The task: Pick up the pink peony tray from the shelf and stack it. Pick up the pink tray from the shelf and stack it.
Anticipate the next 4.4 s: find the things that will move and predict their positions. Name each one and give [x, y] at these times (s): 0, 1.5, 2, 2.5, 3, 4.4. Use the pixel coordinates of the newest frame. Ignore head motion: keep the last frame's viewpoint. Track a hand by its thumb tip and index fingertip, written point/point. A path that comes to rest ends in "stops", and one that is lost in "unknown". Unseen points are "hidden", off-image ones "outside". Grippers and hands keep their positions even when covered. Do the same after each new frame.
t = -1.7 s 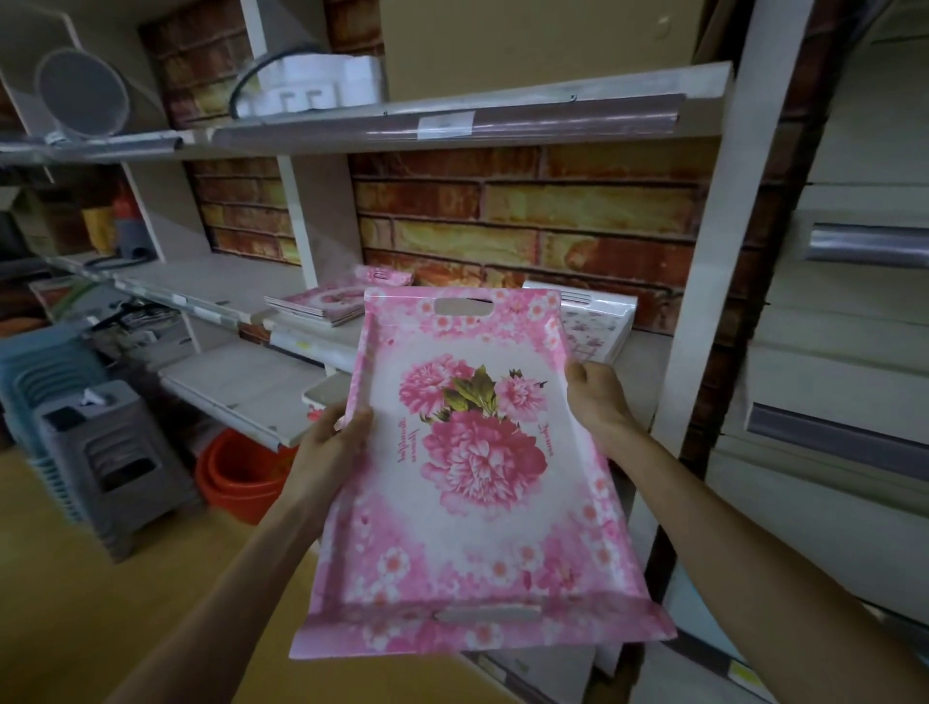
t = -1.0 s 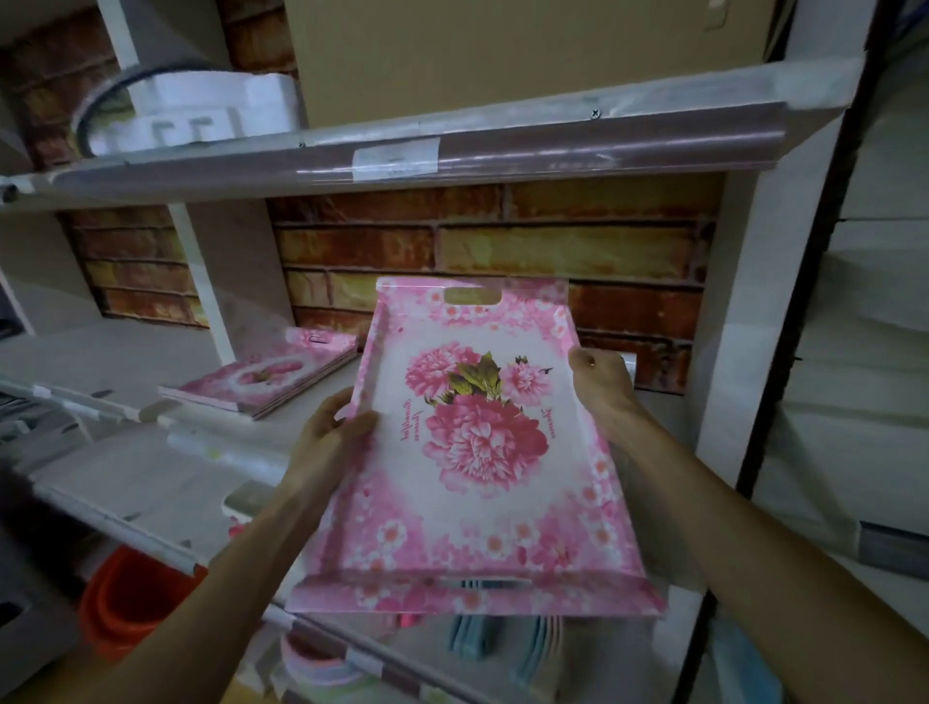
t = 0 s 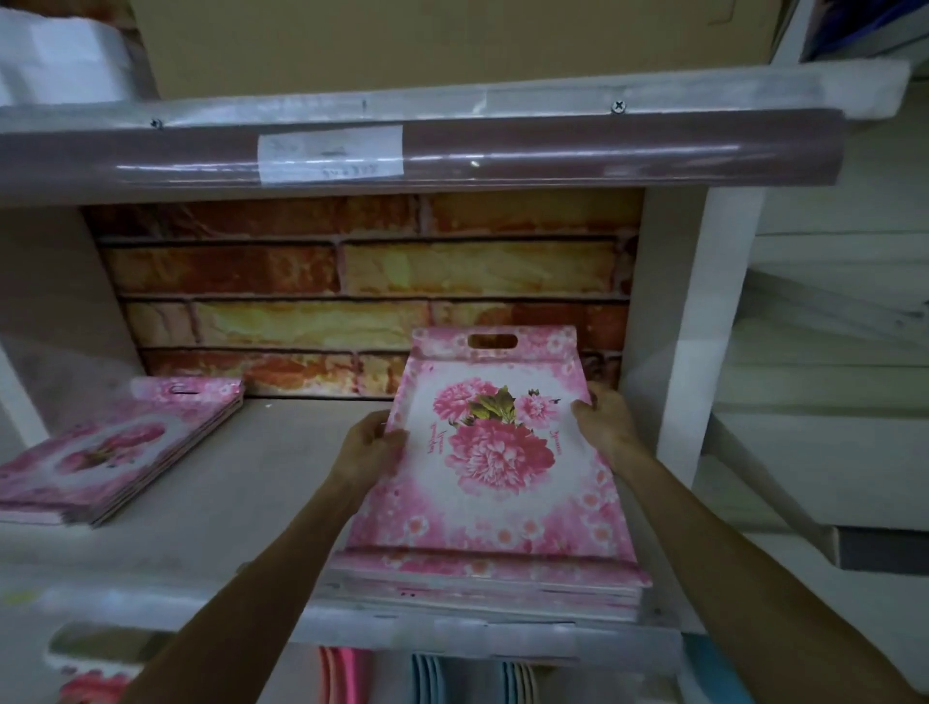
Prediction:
large pink peony tray: [493, 447] [496, 478] [502, 462] stops
left hand: [400, 440]/[405, 429] [368, 454]/[379, 443] [280, 457]/[297, 441] [99, 481]/[123, 469] [38, 514]/[55, 492] [30, 483]/[46, 459]
right hand: [579, 403]/[569, 391] [566, 415]/[560, 408] [487, 349]/[483, 342] [348, 361]/[340, 356] [215, 402]/[202, 399] [129, 433]/[120, 442]

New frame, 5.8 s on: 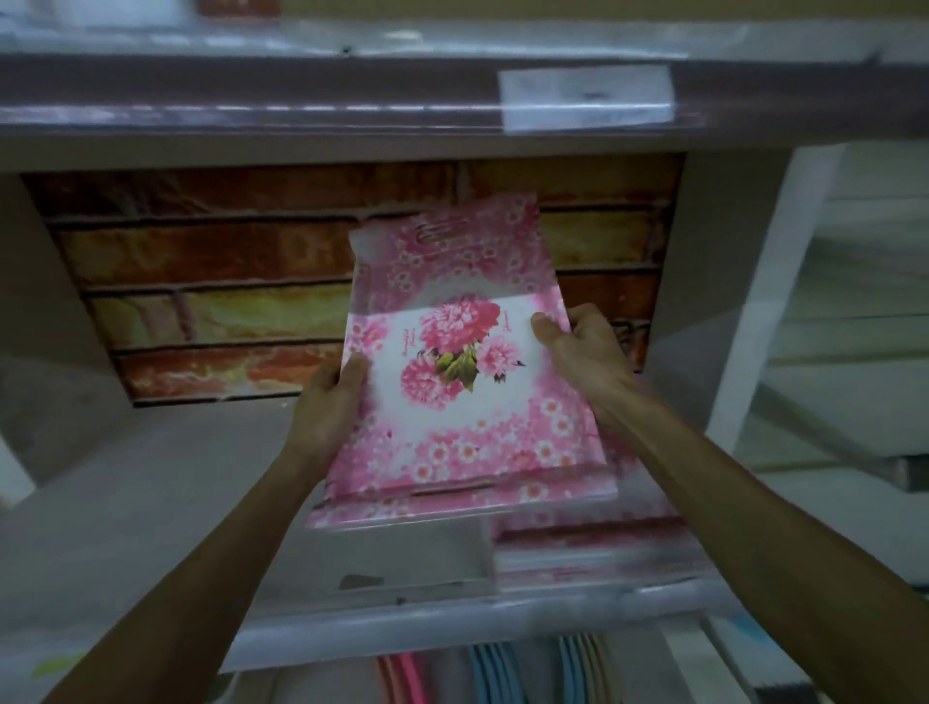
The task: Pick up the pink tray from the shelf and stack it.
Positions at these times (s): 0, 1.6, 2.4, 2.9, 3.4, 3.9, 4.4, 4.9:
large pink peony tray: [627, 501] [627, 501] [627, 501] [622, 552] [627, 486] [631, 573] outside outside
stack of small pink floral trays: [457, 363] [577, 434] [579, 434] [572, 440] [579, 411] [555, 427] [390, 506] outside
stack of large floral trays with white top tray: [595, 569] [595, 569] [595, 569] [603, 606] [596, 547] [599, 617] outside outside
left hand: [361, 355]/[374, 374] [519, 426]/[504, 438] [488, 410]/[490, 405] unknown
right hand: [539, 309]/[557, 322] [646, 402]/[665, 428] [653, 396]/[650, 409] [667, 395]/[651, 414] [647, 374]/[622, 389] [624, 389]/[606, 376] [471, 432]/[452, 415] [48, 578]/[47, 546]

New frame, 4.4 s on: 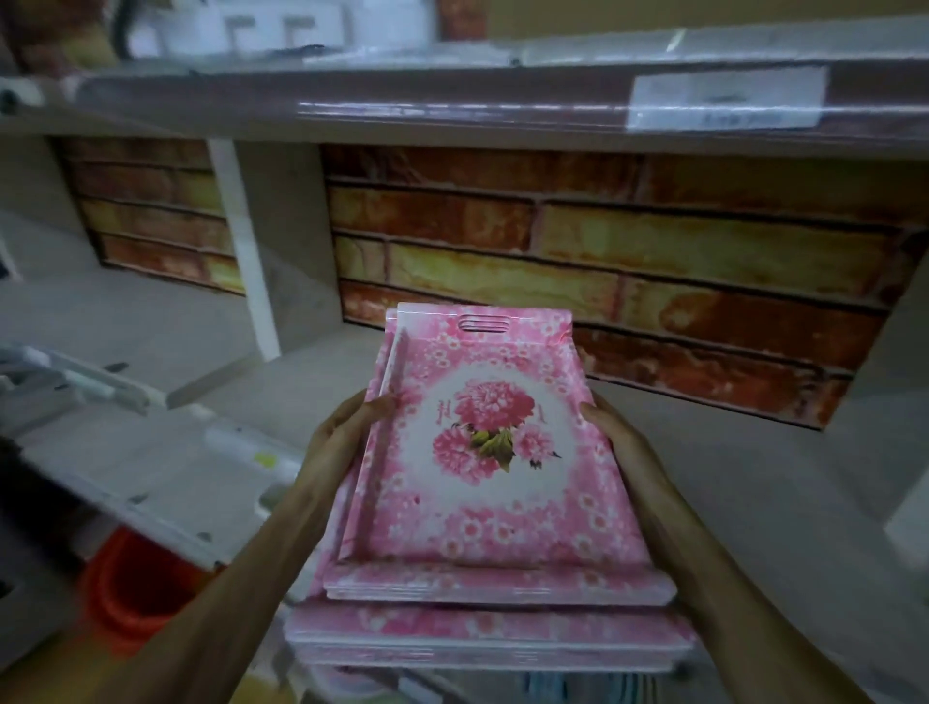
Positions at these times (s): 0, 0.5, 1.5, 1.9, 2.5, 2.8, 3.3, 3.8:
large pink peony tray: [488, 626] [179, 640] [33, 446] [69, 395] [136, 371] [155, 374] [164, 378] [147, 357]
stack of small pink floral trays: [489, 440] [189, 445] [20, 331] [88, 303] [176, 301] [193, 309] [202, 313] [179, 302]
stack of large floral trays with white top tray: [488, 656] [169, 670] [26, 459] [54, 403] [113, 373] [133, 375] [143, 378] [119, 359]
left hand: [393, 404]/[398, 396] [41, 423]/[64, 413] outside [4, 280]/[24, 281] [133, 273]/[147, 275] [156, 280]/[167, 282] [168, 284]/[179, 285] [118, 280]/[131, 287]
right hand: [577, 408]/[566, 390] [285, 393]/[288, 377] [95, 293]/[95, 283] [143, 274]/[164, 268] [215, 284]/[243, 285] [229, 293]/[259, 297] [238, 298]/[257, 302] [198, 302]/[212, 306]

